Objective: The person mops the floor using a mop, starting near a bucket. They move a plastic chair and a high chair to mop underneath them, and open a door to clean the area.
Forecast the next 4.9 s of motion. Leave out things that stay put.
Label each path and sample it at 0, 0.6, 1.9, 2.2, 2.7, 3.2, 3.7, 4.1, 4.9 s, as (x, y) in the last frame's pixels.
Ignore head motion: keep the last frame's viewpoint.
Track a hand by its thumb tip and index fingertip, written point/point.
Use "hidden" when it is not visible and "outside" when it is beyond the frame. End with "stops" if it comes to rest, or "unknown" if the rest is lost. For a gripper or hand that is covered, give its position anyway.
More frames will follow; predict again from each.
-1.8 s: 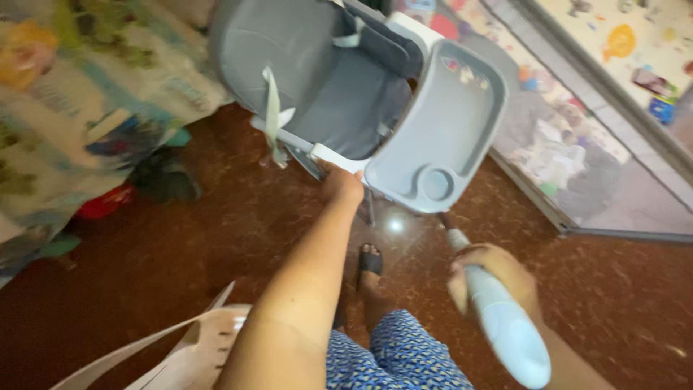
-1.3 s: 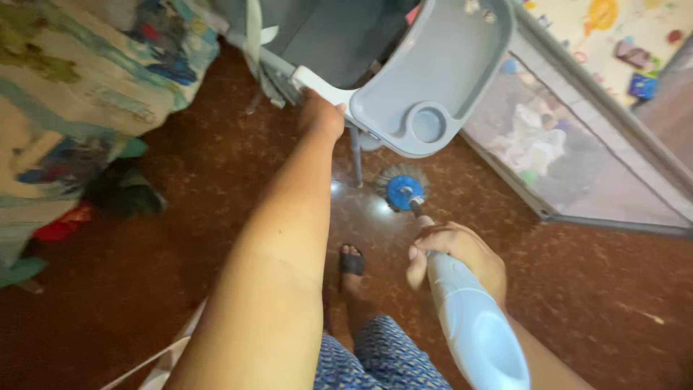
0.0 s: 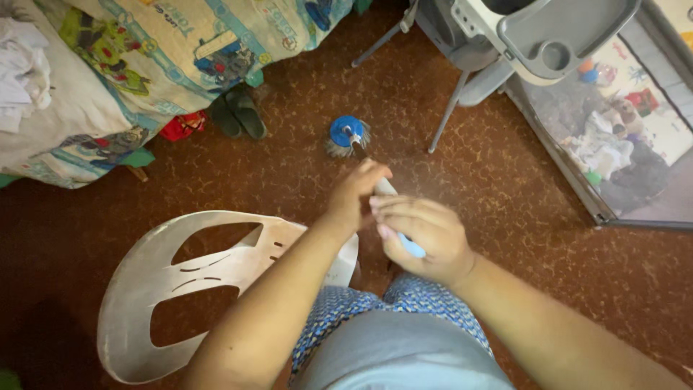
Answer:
spin mop with blue head: (374, 173) (394, 206) (289, 156) (303, 159) (366, 196) (375, 338) (326, 375) (346, 353) outside
left hand: (381, 210)/(388, 181) (445, 259)/(439, 238) (330, 196)/(335, 179) (338, 211)/(349, 195) (370, 257)/(383, 230) (377, 373)/(393, 351) outside/(353, 384) (351, 382)/(363, 358) outside
right hand: (383, 232)/(385, 225) (444, 260)/(440, 243) (315, 222)/(311, 216) (303, 229)/(301, 222) (352, 268)/(348, 262) outside outside outside outside

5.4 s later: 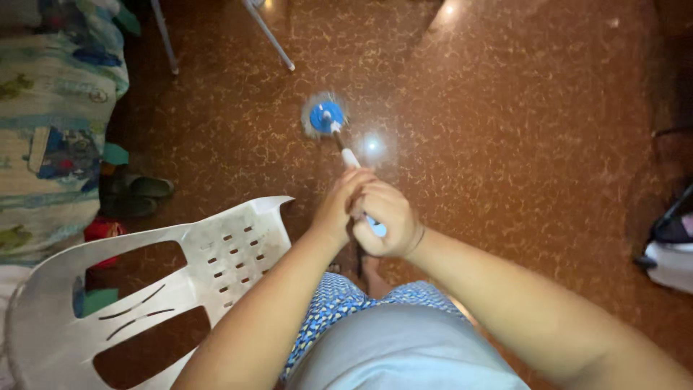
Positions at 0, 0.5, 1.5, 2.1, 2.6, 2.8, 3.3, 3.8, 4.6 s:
spin mop with blue head: (349, 157) (362, 229) (383, 245) (297, 246) (326, 230) (390, 256) (426, 210) (415, 176) (416, 74)
left hand: (370, 199)/(373, 183) (378, 286)/(390, 265) (406, 304)/(406, 293) (333, 300)/(337, 277) (370, 284)/(369, 238) (419, 326)/(440, 295) (425, 266)/(430, 241) (428, 228)/(437, 208) (441, 126)/(438, 115)
right hand: (359, 218)/(357, 215) (356, 309)/(348, 302) (391, 313)/(402, 314) (306, 317)/(318, 313) (334, 302)/(344, 300) (384, 330)/(393, 325) (411, 266)/(432, 255) (414, 234)/(434, 223) (440, 125)/(456, 112)

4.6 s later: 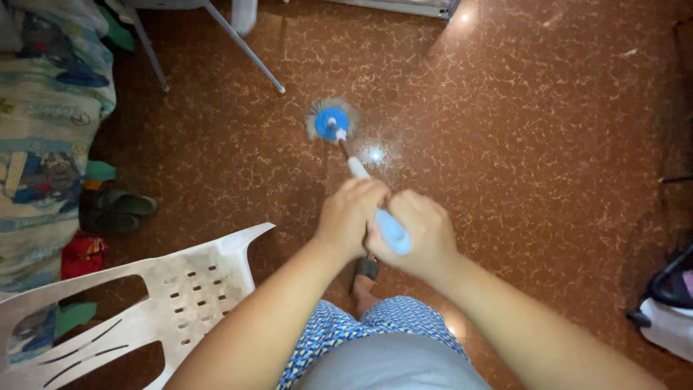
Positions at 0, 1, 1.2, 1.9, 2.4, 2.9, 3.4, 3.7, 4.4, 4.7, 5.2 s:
spin mop with blue head: (355, 166) (261, 167) (215, 165) (129, 112) (215, 124) (368, 136) (429, 199) (443, 198) (399, 258) (400, 249) (424, 262)
left hand: (383, 217)/(381, 204) (299, 205)/(300, 195) (260, 208)/(261, 195) (177, 167)/(178, 149) (268, 186)/(285, 165) (379, 184)/(393, 174) (436, 265)/(452, 243) (442, 261)/(448, 247) (355, 301)/(377, 294) (365, 285)/(391, 278) (388, 325)/(405, 325)
right hand: (370, 227)/(389, 215) (282, 229)/(294, 214) (230, 226)/(238, 207) (140, 165)/(148, 148) (236, 168)/(254, 171) (356, 188)/(371, 186) (424, 259)/(438, 258) (447, 258)/(452, 255) (333, 283)/(338, 280) (347, 269)/(350, 266) (398, 302)/(402, 297)

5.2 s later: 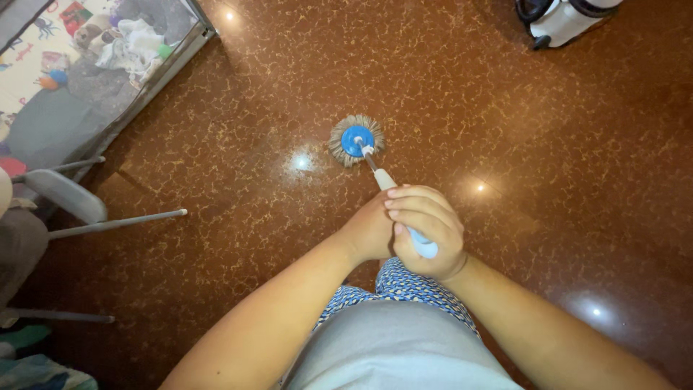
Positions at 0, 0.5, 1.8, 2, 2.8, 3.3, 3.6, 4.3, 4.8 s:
spin mop with blue head: (383, 179) (396, 32) outside (306, 14) (241, 44) (281, 46) (341, 73) (408, 140) (406, 139)
left hand: (420, 237)/(428, 224) (429, 88)/(430, 77) (388, 60)/(382, 36) (353, 78)/(347, 52) (299, 101)/(295, 80) (335, 99)/(331, 89) (375, 127)/(377, 120) (439, 187)/(433, 168) (429, 186)/(422, 164)
right hand: (398, 218)/(395, 213) (415, 60)/(414, 52) (363, 18)/(364, 9) (331, 55)/(334, 47) (274, 90)/(271, 85) (300, 74)/(292, 61) (349, 101)/(351, 94) (427, 199)/(437, 180) (428, 194)/(439, 178)

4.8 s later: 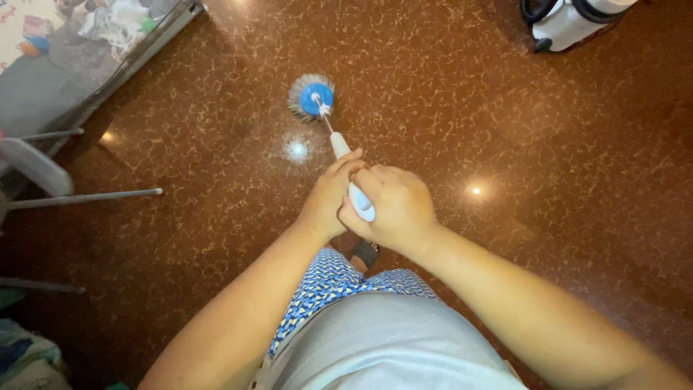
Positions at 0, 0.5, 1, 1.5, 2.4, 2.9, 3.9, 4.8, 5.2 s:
spin mop with blue head: (338, 143) (344, 90) outside outside outside outside outside outside outside
left hand: (366, 193)/(364, 169) (364, 135)/(369, 128) (343, 35)/(352, 20) (315, 1)/outside outside outside outside outside outside
right hand: (346, 203)/(358, 188) (339, 152)/(348, 137) (329, 8)/outside outside outside outside outside outside outside

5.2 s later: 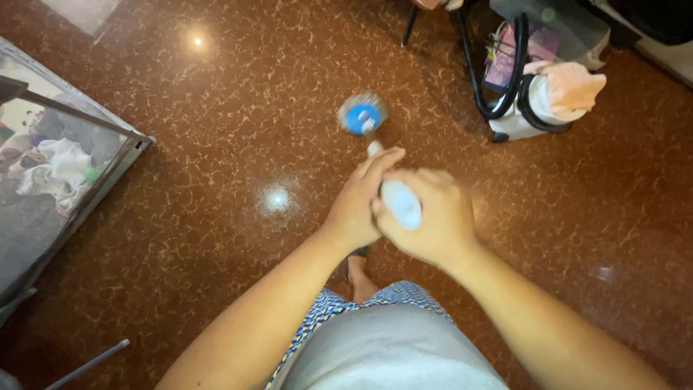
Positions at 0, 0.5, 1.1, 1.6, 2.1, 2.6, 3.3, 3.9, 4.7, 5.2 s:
spin mop with blue head: (376, 149) (350, 140) (371, 128) (346, 105) (308, 169) (263, 188) (222, 296) outside outside outside
left hand: (399, 208)/(399, 154) (386, 191)/(384, 170) (417, 194)/(405, 128) (372, 143)/(376, 121) (362, 203)/(351, 182) (310, 216)/(295, 198) (272, 302)/(262, 289) outside outside outside
right hand: (380, 205)/(389, 178) (368, 200)/(373, 179) (395, 185)/(398, 156) (365, 160)/(366, 135) (349, 226)/(344, 196) (299, 245)/(297, 223) (270, 351)/(258, 333) outside outside outside

